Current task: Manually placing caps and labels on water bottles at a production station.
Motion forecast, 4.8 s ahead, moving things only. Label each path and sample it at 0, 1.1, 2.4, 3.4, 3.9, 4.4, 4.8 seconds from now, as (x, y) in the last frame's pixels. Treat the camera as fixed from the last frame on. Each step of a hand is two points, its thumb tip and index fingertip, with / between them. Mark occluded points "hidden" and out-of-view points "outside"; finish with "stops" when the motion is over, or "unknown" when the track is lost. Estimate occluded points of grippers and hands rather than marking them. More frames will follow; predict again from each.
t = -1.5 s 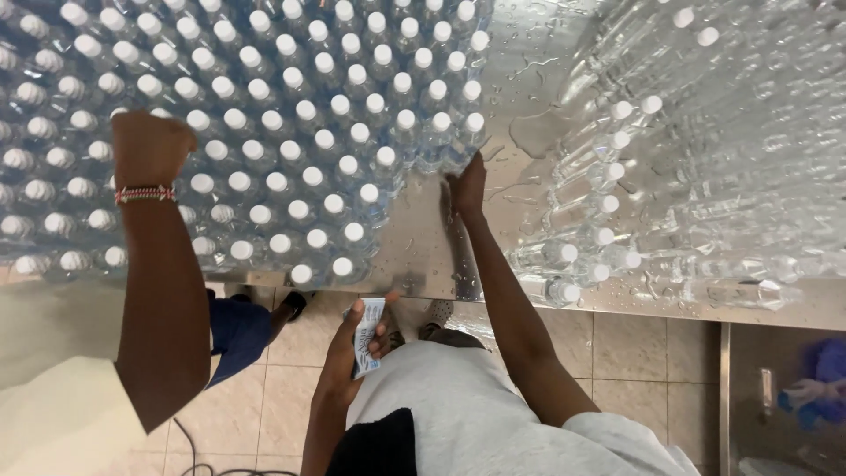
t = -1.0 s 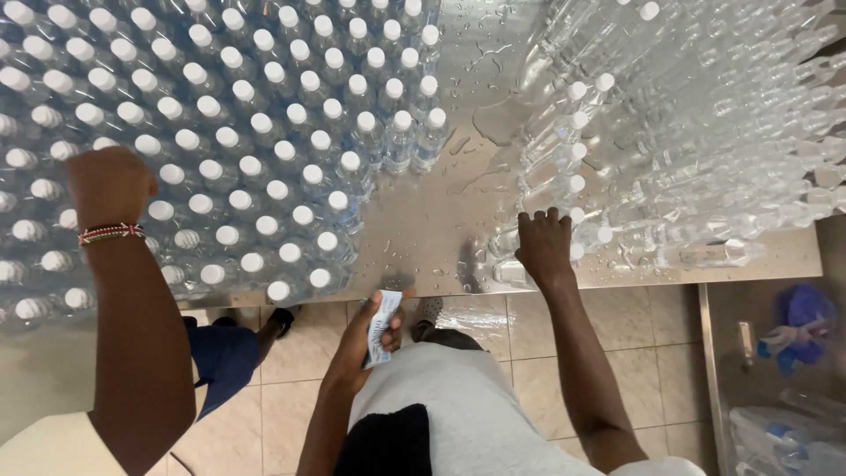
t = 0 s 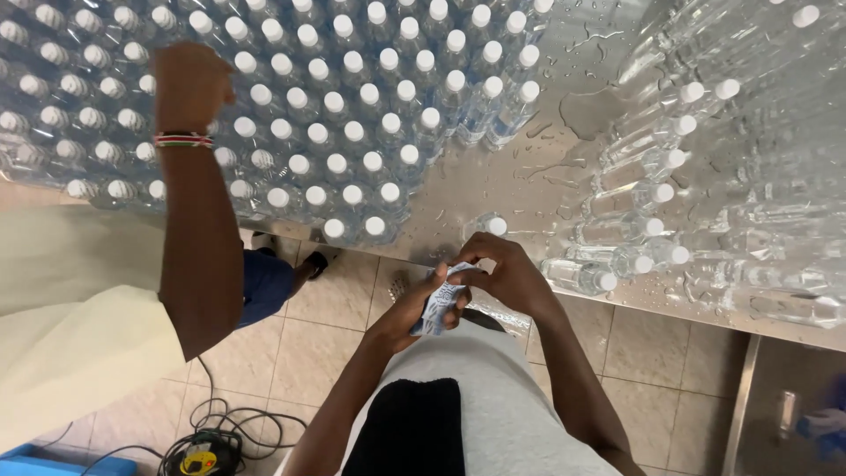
stack of printed labels: (444, 299) (438, 280) (414, 282) (402, 294) (440, 287) (452, 283) (455, 288)
clear white-capped water bottle: (486, 230) (486, 230) (486, 229) (455, 142) stops
clear white-capped water bottle: (576, 275) (576, 275) (576, 275) (576, 275) (575, 275) (498, 231) (503, 228)
blue and white sleeve label: hidden (495, 219) (476, 231) (453, 149) stops
left hand: (445, 262)/(474, 270) (439, 251)/(459, 274) (407, 260)/(437, 264) (396, 266)/(423, 276) (437, 260)/(464, 272) (455, 255)/(479, 272) (461, 257)/(481, 277)
right hand: (453, 281)/(451, 264) (511, 212)/(517, 206) (470, 247)/(492, 231) (445, 167)/(484, 129) (570, 293)/(599, 266) (499, 247)/(503, 215) (470, 272)/(478, 243)

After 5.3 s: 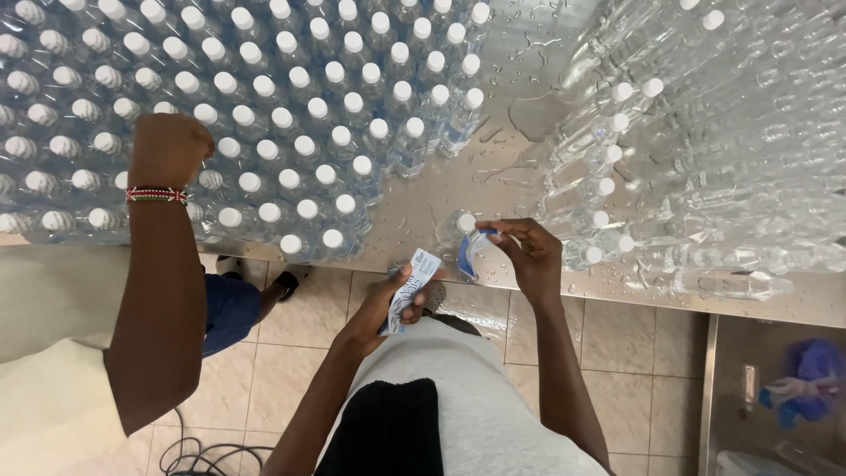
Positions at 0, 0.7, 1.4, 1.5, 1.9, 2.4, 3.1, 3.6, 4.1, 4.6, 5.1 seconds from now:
stack of printed labels: (411, 288) (394, 286) (375, 289) (375, 290) (354, 300) (352, 310) (396, 311) (470, 323) (473, 307) (429, 307) (424, 305)
clear white-capped water bottle: (459, 229) (454, 227) (458, 227) (458, 226) (450, 177) (443, 158) stops
clear white-capped water bottle: (575, 223) (575, 223) (575, 223) (575, 223) (575, 223) (575, 223) (496, 230) (477, 244) (477, 244) (477, 244) (469, 242)
blue and white sleeve label: (476, 251) (457, 226) (451, 230) (452, 229) (444, 183) (440, 166) stops
blue and white sleeve label: hidden hidden hidden hidden hidden hidden hidden hidden (490, 279) (480, 243) (468, 244)
left hand: (409, 262)/(434, 280) (391, 262)/(421, 269) (369, 264)/(399, 269) (366, 266)/(395, 268) (343, 279)/(379, 272) (349, 285)/(383, 286) (394, 282)/(414, 312) (467, 295)/(490, 314) (466, 279)/(490, 307) (422, 274)/(452, 276) (415, 267)/(449, 288)
right hand: (486, 237)/(488, 225) (451, 250)/(482, 213) (445, 245)/(464, 232) (444, 245)/(464, 235) (435, 198)/(441, 183) (539, 207)/(563, 189) (494, 240)/(506, 208) (482, 308)/(478, 278) (498, 272)/(497, 259) (496, 247)/(496, 230) (460, 259)/(488, 213)

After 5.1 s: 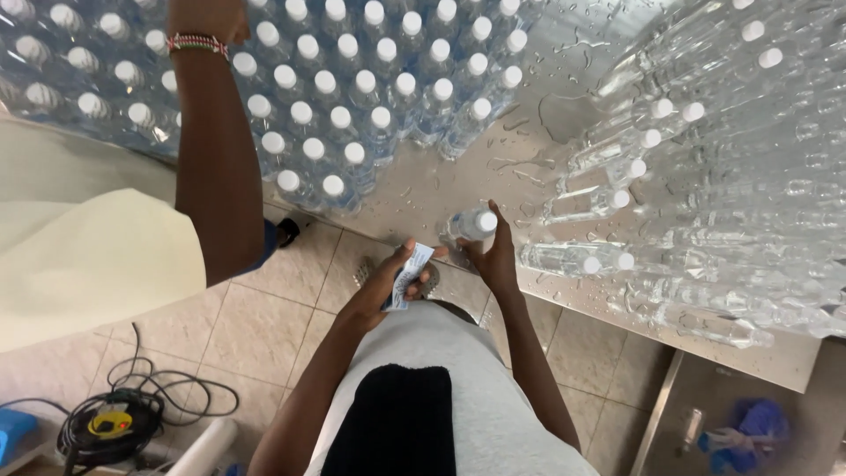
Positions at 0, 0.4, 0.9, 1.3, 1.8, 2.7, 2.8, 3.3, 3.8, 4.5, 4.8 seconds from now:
stack of printed labels: (410, 275) (389, 277) (367, 289) (381, 278) (423, 280) (428, 283) (428, 281) (402, 277) (391, 272) (367, 276) (373, 276)
clear white-capped water bottle: (468, 226) (469, 225) (414, 145) stops
clear white-capped water bottle: (555, 259) (555, 259) (555, 259) (555, 259) (504, 241) (459, 218) (459, 218) (459, 218) (457, 216) (449, 195) (446, 153)
blue and white sleeve label: (467, 227) (461, 226) (411, 152) stops
blue and white sleeve label: hidden hidden hidden hidden hidden hidden hidden (464, 215) (457, 217) (443, 199) (440, 161)
left hand: (410, 234)/(439, 264) (384, 242)/(422, 250) (358, 252)/(399, 258) (380, 240)/(413, 250) (431, 242)/(460, 262) (433, 251)/(456, 278) (431, 249)/(451, 280) (405, 241)/(437, 258) (390, 234)/(422, 254) (359, 240)/(398, 246) (364, 239)/(404, 248)
right hand: (455, 240)/(494, 201) (447, 239)/(475, 221) (397, 180)/(434, 139) (537, 269)/(564, 238) (510, 263)/(509, 226) (444, 265)/(444, 242) (457, 256)/(459, 229) (481, 225)/(488, 209) (445, 231)/(487, 191) (432, 213)/(451, 199) (429, 191)/(489, 158)

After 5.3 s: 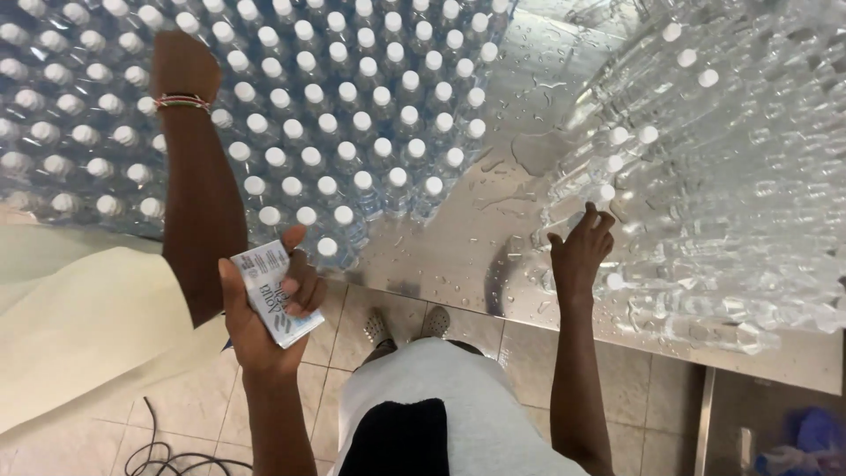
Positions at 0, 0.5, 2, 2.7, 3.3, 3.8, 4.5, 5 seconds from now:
stack of printed labels: (276, 292) (368, 308) (421, 230) (306, 316) (442, 312) (436, 309) (408, 298) (393, 309)
clear white-capped water bottle: (571, 208) (469, 238) (456, 236) stops
left hand: (213, 264)/(294, 225) (340, 273)/(395, 265) (392, 206)/(427, 209) (227, 299)/(333, 231) (445, 268)/(468, 305) (445, 280)/(457, 305) (406, 263)/(437, 281) (384, 277)/(421, 285)
right hand: (548, 238)/(587, 206) (461, 251)/(477, 210) (438, 185)/(461, 145) (449, 259)/(468, 224) (456, 309)/(464, 271) (457, 298)/(463, 267) (486, 223)/(492, 209) (454, 250)/(484, 217)

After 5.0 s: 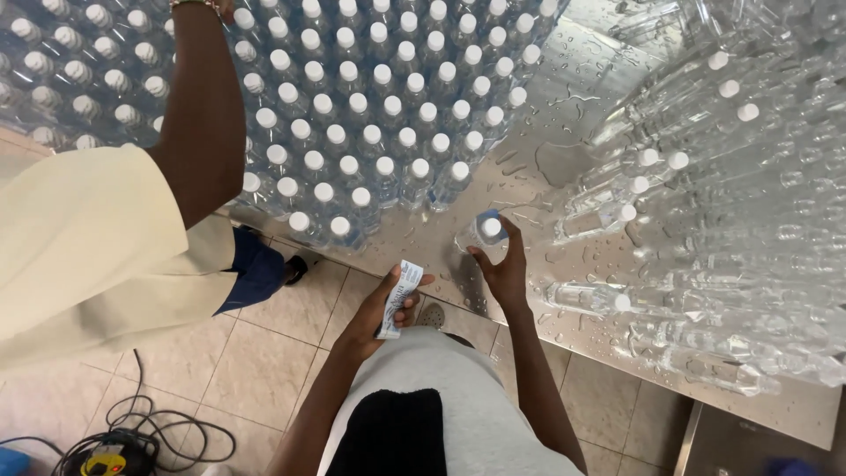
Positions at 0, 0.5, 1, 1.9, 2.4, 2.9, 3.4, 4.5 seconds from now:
stack of printed labels: (399, 299) (388, 303) (380, 306) (357, 312) (381, 302) (405, 303) (429, 319) (403, 310)
clear white-capped water bottle: (477, 234) (477, 229) (476, 230) (393, 215) stops
clear white-capped water bottle: (592, 222) (592, 222) (592, 222) (592, 222) (593, 215) (489, 235) (417, 216) (417, 216)
blue and white sleeve label: (488, 227) (476, 228) (467, 234) (391, 221) stops
left hand: (395, 266)/(430, 279) (382, 271)/(417, 281) (371, 275)/(407, 282) (347, 280)/(389, 285) (377, 269)/(412, 280) (403, 268)/(439, 283) (440, 289)/(459, 308) (402, 275)/(436, 288)
right hand: (469, 249)/(503, 219) (465, 239)/(511, 206) (459, 249)/(481, 226) (428, 199)/(415, 218) (574, 214)/(648, 207) (467, 245)/(503, 213) (444, 303)/(445, 279) (460, 252)/(491, 222)

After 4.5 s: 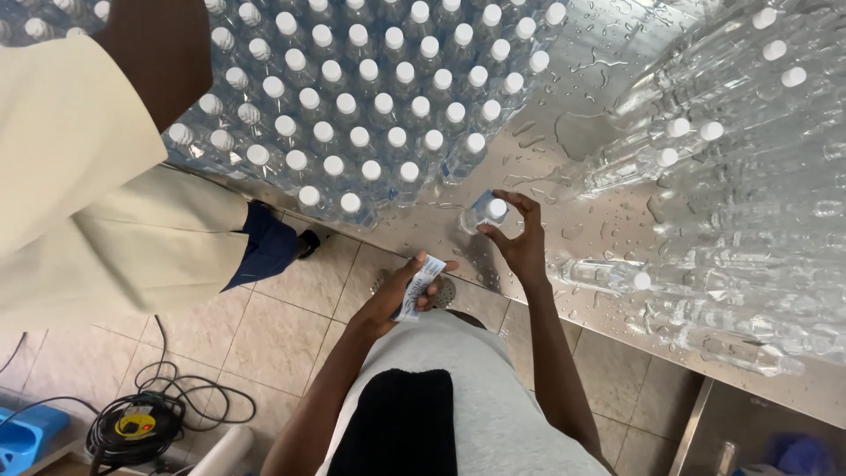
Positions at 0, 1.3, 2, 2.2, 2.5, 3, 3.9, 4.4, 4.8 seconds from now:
stack of printed labels: (419, 287) (395, 294) (443, 279) (442, 276) (455, 292) (499, 327) (441, 279) (429, 278) (407, 282)
clear white-capped water bottle: (601, 275) (601, 275) (561, 237) (521, 217) (508, 222) (508, 222) (508, 222) (506, 218) (502, 217)
blue and white sleeve label: (486, 208) (429, 196) stops
blue and white sleeve label: hidden hidden hidden hidden hidden hidden (523, 212) (499, 214) (492, 216)
left hand: (419, 251)/(452, 264) (393, 255)/(430, 268) (448, 246)/(479, 262) (447, 244)/(474, 257) (467, 254)/(476, 283) (523, 295)/(525, 324) (447, 243)/(476, 262) (441, 238)/(463, 270) (412, 244)/(447, 264)
right hand: (478, 228)/(510, 196) (497, 236)/(522, 216) (531, 236)/(577, 224) (496, 227)/(538, 213) (526, 250)/(555, 223) (511, 316)/(518, 293) (533, 232)/(542, 212) (488, 232)/(517, 212) (483, 234)/(508, 216)

